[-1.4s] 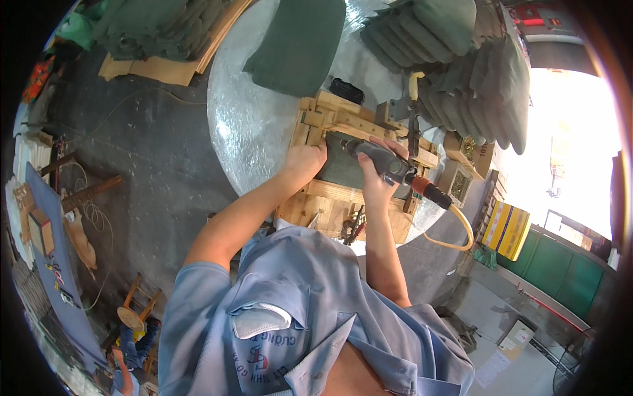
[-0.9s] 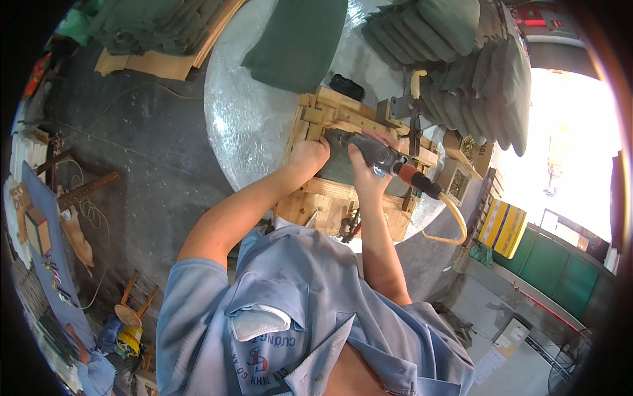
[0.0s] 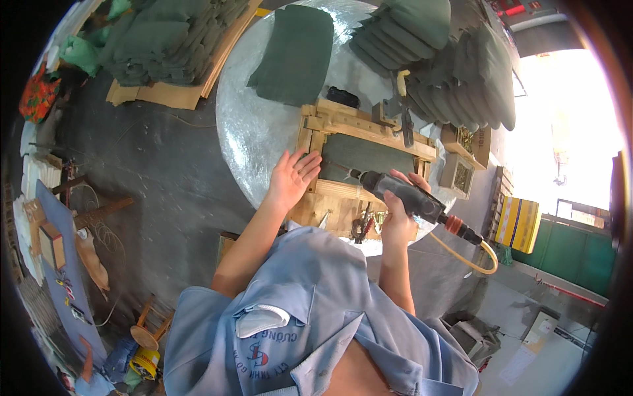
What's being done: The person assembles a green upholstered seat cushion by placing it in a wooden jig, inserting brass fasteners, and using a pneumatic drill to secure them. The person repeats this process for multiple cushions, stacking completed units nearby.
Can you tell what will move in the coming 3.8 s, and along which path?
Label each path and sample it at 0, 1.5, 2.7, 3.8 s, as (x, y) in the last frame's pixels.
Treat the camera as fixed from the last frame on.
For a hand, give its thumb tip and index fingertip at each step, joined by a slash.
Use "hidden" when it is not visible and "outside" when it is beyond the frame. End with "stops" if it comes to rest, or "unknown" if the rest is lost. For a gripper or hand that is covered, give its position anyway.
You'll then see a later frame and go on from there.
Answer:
grey pneumatic drill: (408, 195) (413, 226) (379, 146) (400, 171)
left hand: (286, 150)/(306, 149) (325, 179)/(328, 180) (325, 161)/(318, 169) (322, 143)/(328, 148)
right hand: (384, 192)/(410, 174) (400, 227)/(423, 206) (355, 144)/(371, 128) (379, 167)/(403, 150)

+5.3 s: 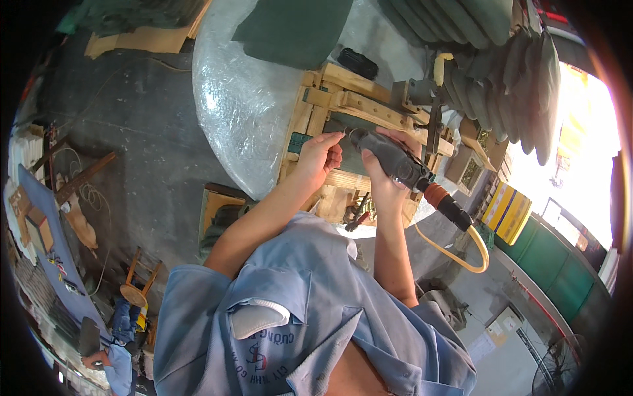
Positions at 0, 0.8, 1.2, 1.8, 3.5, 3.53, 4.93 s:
grey pneumatic drill: (396, 161) (394, 144) (443, 271) (479, 312) (444, 195) (443, 195) (446, 179)
left hand: (338, 134)/(340, 136) (355, 170)/(353, 174) (320, 197)/(326, 192) (306, 184)/(315, 178) (522, 360)/(515, 363) (524, 360)/(516, 364) (522, 35)/(497, 66)
right hand: (366, 151)/(391, 132) (360, 135)/(383, 111) (421, 247)/(444, 217) (441, 289)/(458, 261) (437, 189)/(428, 178) (437, 189)/(428, 177) (432, 178)/(424, 168)

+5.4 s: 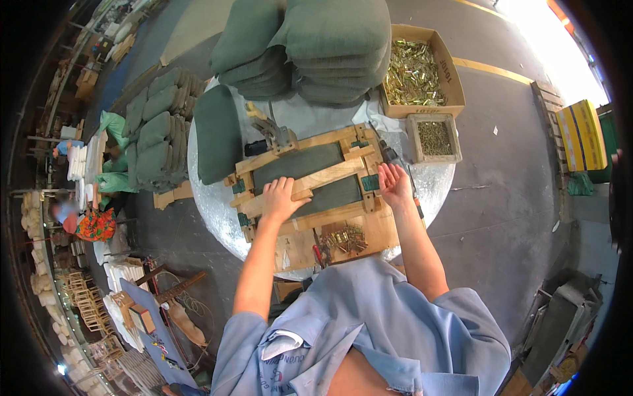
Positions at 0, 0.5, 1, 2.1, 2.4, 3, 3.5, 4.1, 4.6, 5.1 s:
long wooden clamping bar: (307, 184) (234, 218) (225, 218) stops
green seat cushion: (316, 192) (316, 192) (316, 192) (316, 192) (306, 187) (314, 182) (311, 179) (323, 157) outside (248, 16)
left hand: (310, 200)/(293, 181) (250, 249)/(232, 250) (239, 225)/(229, 234) (287, 227)/(282, 216) (312, 234)/(310, 217) (308, 238)/(307, 224) (282, 218)/(275, 192) (287, 240)/(290, 214) (231, 208)/(241, 186) (245, 241)/(252, 239)
right hand: (398, 164)/(390, 163) (378, 211)/(372, 205) (307, 229)/(311, 233) (324, 248)/(325, 245) (313, 225)/(317, 216) (329, 188)/(339, 197) (297, 189)/(315, 184) (343, 276)/(371, 248) (305, 115)/(314, 78) (265, 24)/(282, 28)

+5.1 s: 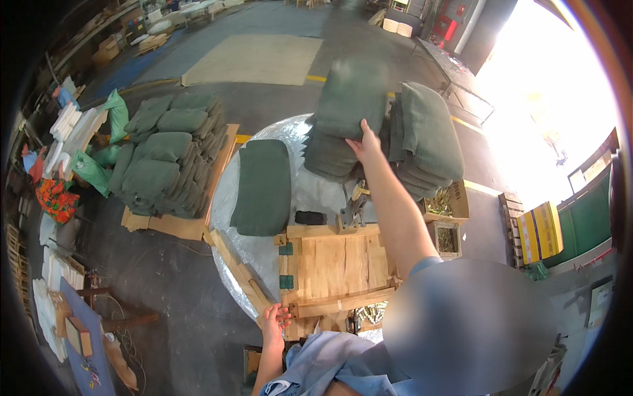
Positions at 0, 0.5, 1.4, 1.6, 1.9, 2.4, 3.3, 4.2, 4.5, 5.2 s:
green seat cushion: (262, 187) (262, 187) (322, 246) (352, 293) (384, 290) (389, 282) (356, 257) (334, 256) (338, 252) (343, 263)
left hand: (274, 305)/(278, 305) (245, 238)/(240, 243) (236, 306)/(214, 281) (267, 323)/(253, 312) (307, 297)/(300, 286) (322, 272)/(329, 254) (317, 269)/(306, 256) (410, 263)/(406, 250) (408, 261)/(401, 235) (393, 266)/(391, 247)
right hand: (367, 115)/(366, 123) (370, 136)/(361, 142) (408, 254)/(363, 243) (454, 288)/(412, 268) (493, 331)/(480, 302) (431, 311)/(427, 303) (385, 279)/(379, 271) (391, 249)/(393, 239) (391, 244)/(392, 239) (401, 255)/(403, 262)

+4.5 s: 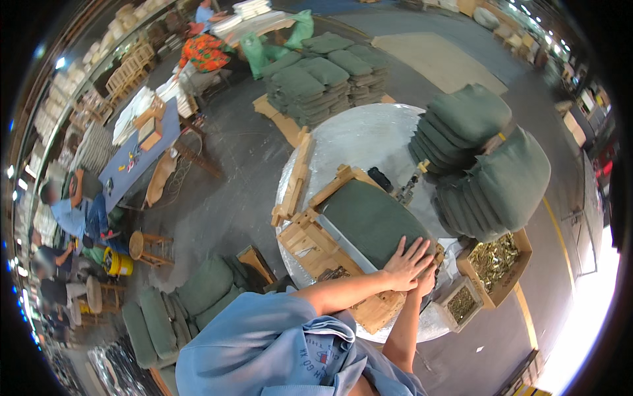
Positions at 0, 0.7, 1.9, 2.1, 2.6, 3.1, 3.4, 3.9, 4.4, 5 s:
red-handled toggle clamp: (325, 279) (325, 279) (325, 279) (325, 279) (325, 279) (325, 279) (325, 279) (324, 292) (330, 289) (328, 276)
left hand: (414, 282)/(429, 254) (400, 277)/(415, 261) (327, 214)/(325, 200) (327, 202)/(325, 199) (359, 190)/(364, 179) (358, 190)/(364, 181) (362, 191)/(366, 182) (363, 205)/(367, 186) (358, 210)/(362, 188) (354, 211)/(359, 190)
right hand: (419, 264)/(424, 264) (415, 278)/(412, 286) (415, 231)/(419, 229) (415, 233)/(420, 231) (414, 233)/(420, 232) (413, 231)/(419, 230) (394, 253)/(411, 249) (303, 297)/(314, 304) (310, 300)/(312, 306) (335, 284)/(338, 283)

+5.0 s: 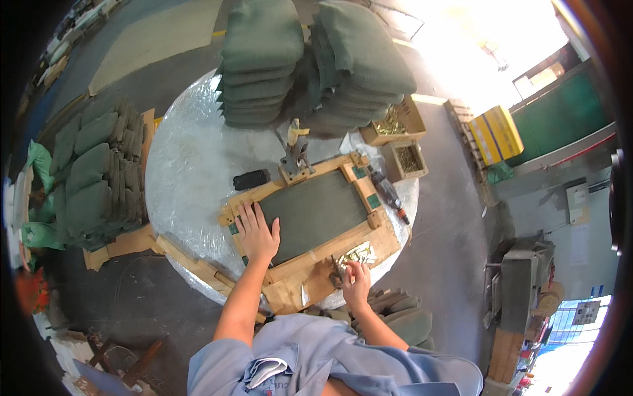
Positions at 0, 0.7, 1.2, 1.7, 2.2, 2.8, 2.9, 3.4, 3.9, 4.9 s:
long wooden clamping bar: (203, 271) (203, 271) (203, 271) (203, 271) (193, 280) (281, 298) (288, 277) (320, 192) stops
red-handled toggle clamp: (339, 273) (333, 270) (328, 260) (328, 257) hidden hidden hidden hidden hidden hidden
left hand: (275, 220)/(254, 204) (270, 220)/(251, 203) (272, 219)/(252, 203) (232, 233)/(218, 226) (202, 268)/(191, 266) (273, 312)/(276, 290) (280, 292)/(275, 269) (314, 206)/(307, 189) (304, 207)/(288, 190) (288, 211)/(273, 199)
right hand: (347, 268)/(348, 266) (334, 260)/(337, 259) (325, 249)/(329, 254) (322, 247)/(325, 249) (319, 247)/(323, 246) (320, 248)/(322, 248) (319, 248)/(322, 248) (316, 251)/(321, 250) (318, 253)/(322, 251) (318, 255)/(324, 256)

